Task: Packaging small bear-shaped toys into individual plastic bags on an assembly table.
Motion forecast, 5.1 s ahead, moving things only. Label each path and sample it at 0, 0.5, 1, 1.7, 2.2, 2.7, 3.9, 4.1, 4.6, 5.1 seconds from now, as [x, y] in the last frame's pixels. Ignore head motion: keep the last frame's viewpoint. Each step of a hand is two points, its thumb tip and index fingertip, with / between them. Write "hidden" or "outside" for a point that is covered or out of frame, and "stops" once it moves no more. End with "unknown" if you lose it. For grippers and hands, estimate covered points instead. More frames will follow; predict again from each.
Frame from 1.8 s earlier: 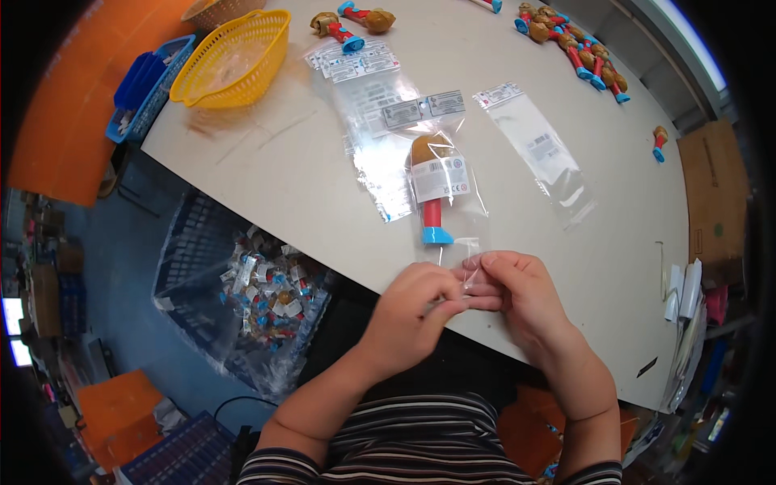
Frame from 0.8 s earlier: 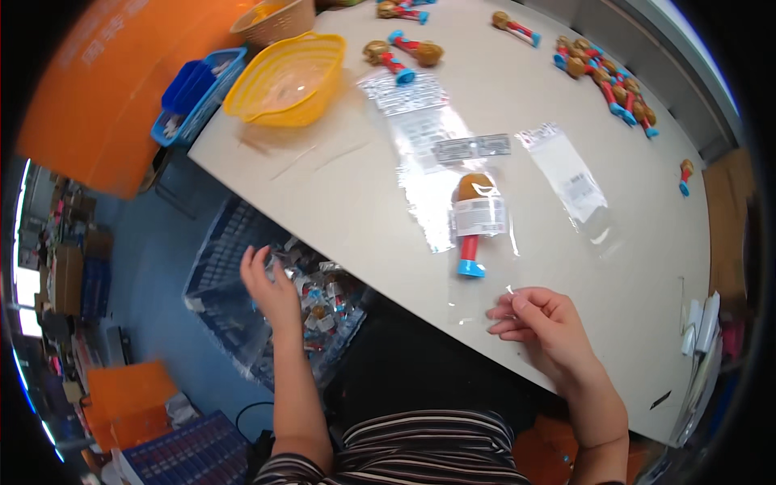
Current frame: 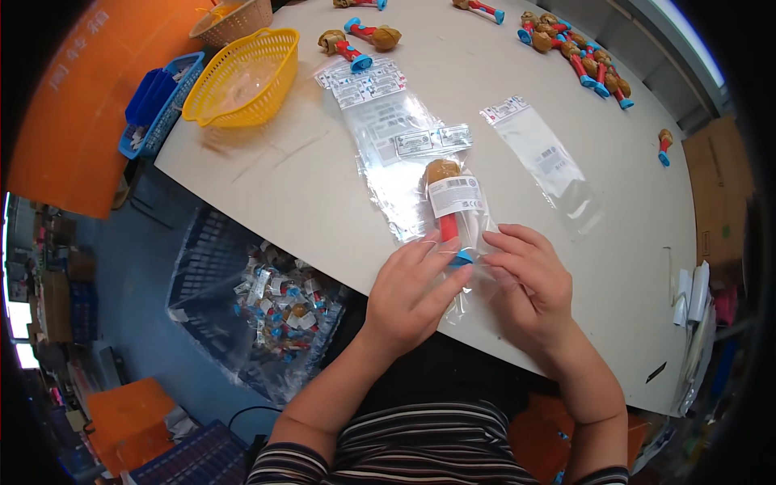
bear toy in clear plastic bag: [451, 206] [455, 225] [475, 228] [460, 223] [452, 228] [450, 228] [446, 237] [359, 273] hidden hidden
left hand: [454, 288]/[467, 263] [437, 268]/[430, 279] [452, 260]/[431, 241] [480, 251]/[427, 195] [487, 243]/[473, 208] [442, 199]/[431, 181] [415, 223]/[405, 192] [317, 268]/[323, 227] [237, 281]/[224, 274] [425, 207]/[413, 193]
right hand: [495, 271]/[491, 259] [499, 269]/[488, 276] [501, 270]/[517, 280] [495, 287]/[505, 236] [487, 286]/[500, 238] [493, 288]/[499, 254] [486, 296]/[482, 263] [480, 302]/[478, 263] [489, 285]/[480, 272] [489, 288]/[479, 278]

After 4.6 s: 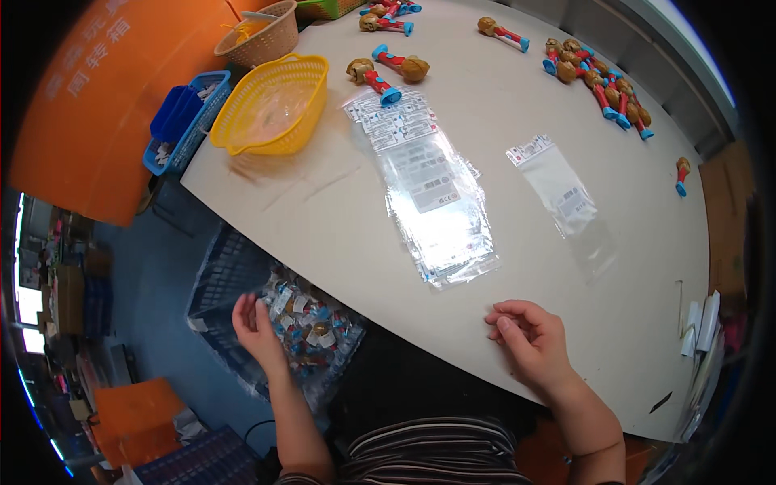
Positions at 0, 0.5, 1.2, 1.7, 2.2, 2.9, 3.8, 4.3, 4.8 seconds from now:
red and blue bear toy: [681, 176] [681, 176] [681, 176] [681, 176] [681, 176] [681, 176] [681, 176] [640, 151] [556, 240]
clear plastic bag with label: hidden [422, 185] [425, 184] [418, 191] [412, 199] [411, 212] [403, 208] [411, 205] [422, 194]
red and blue bear toy: hidden hidden hidden hidden hidden hidden [598, 107] [603, 124] [603, 124]
left hand: [259, 304]/[247, 297] [446, 247]/[435, 233] [446, 234]/[440, 215] [438, 234]/[435, 225] [449, 256]/[451, 247] [455, 266]/[457, 257] [454, 265]/[457, 254] [457, 260]/[459, 250] [452, 249]/[454, 241]
right hand: [503, 323]/[495, 310] [503, 326]/[494, 316] [486, 228]/[475, 236] [458, 224]/[475, 242] [597, 86]/[608, 88] [569, 64]/[581, 74] [613, 115]/[604, 122] [637, 155]/[643, 140] [531, 263]/[541, 197]

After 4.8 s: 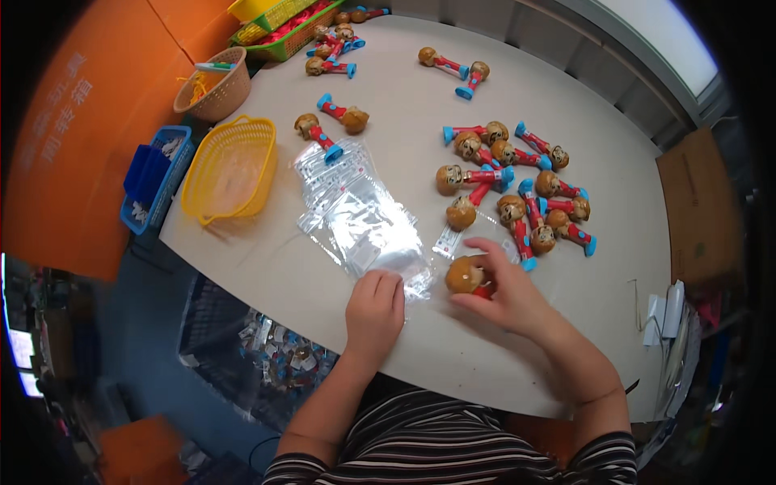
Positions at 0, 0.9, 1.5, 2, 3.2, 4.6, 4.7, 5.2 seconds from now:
red and blue bear toy: [478, 284] [439, 335] [450, 307] [419, 308] [390, 302] [413, 284] [412, 283] [407, 281]
clear plastic bag with label: [367, 245] [384, 256] [415, 266] [385, 283] [389, 299] [413, 286] [412, 285] [405, 281]
thin clear adhesive backing strip: hidden hidden hidden hidden [444, 338] [277, 300] [232, 235] hidden
left hand: [398, 288]/[398, 283] [407, 298]/[405, 295] [438, 315]/[438, 311] [437, 326]/[434, 321] [450, 357]/[449, 349] [268, 288]/[276, 289] [219, 224]/[227, 222] [268, 247]/[267, 243]
right hand: [464, 298]/[472, 238] [453, 341]/[457, 322] [457, 324]/[459, 307] [449, 343]/[454, 321] [457, 324]/[455, 320] [457, 327]/[451, 334] [457, 327]/[451, 334] [464, 338]/[462, 323]

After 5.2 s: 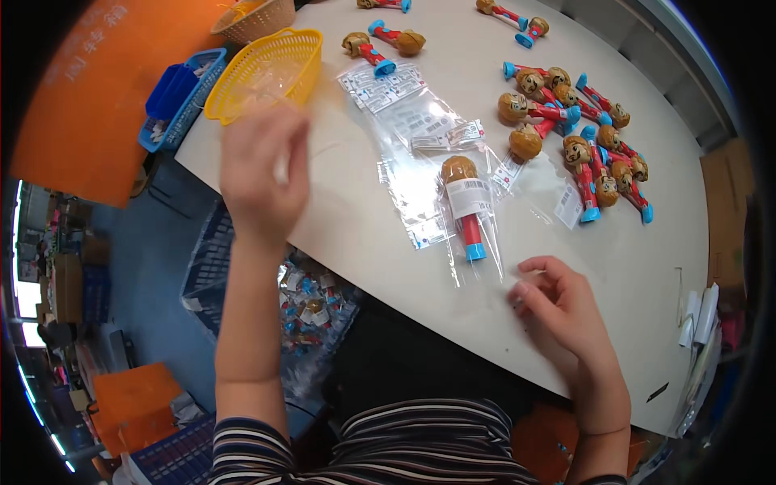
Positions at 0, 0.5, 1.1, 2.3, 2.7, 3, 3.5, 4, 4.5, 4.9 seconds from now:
red and blue bear toy: [466, 206] [466, 206] [465, 207] [480, 224] [480, 237] [260, 277] hidden hidden hidden hidden
clear plastic bag with label: [467, 201] [467, 201] [464, 203] [483, 219] [481, 233] [252, 273] hidden hidden hidden hidden
clear plastic bag with label: hidden hidden hidden hidden hidden hidden [447, 152] [468, 172] [462, 183] [468, 181]
left hand: [304, 131]/[306, 118] [417, 274]/[433, 246] [446, 285]/[453, 275] [460, 263]/[436, 249] [448, 279]/[420, 234] [266, 307]/[239, 294] [490, 225]/[484, 205] [496, 257]/[492, 246] [481, 238]/[480, 228] [484, 242]/[486, 235]
right hand: [523, 288]/[520, 272] [509, 287]/[505, 277] [507, 287]/[507, 284] [506, 292]/[514, 287] [517, 282]/[518, 269] [514, 268]/[513, 264] [509, 278]/[510, 275] [517, 233]/[502, 240] [507, 236]/[507, 257] [580, 213]/[590, 213]

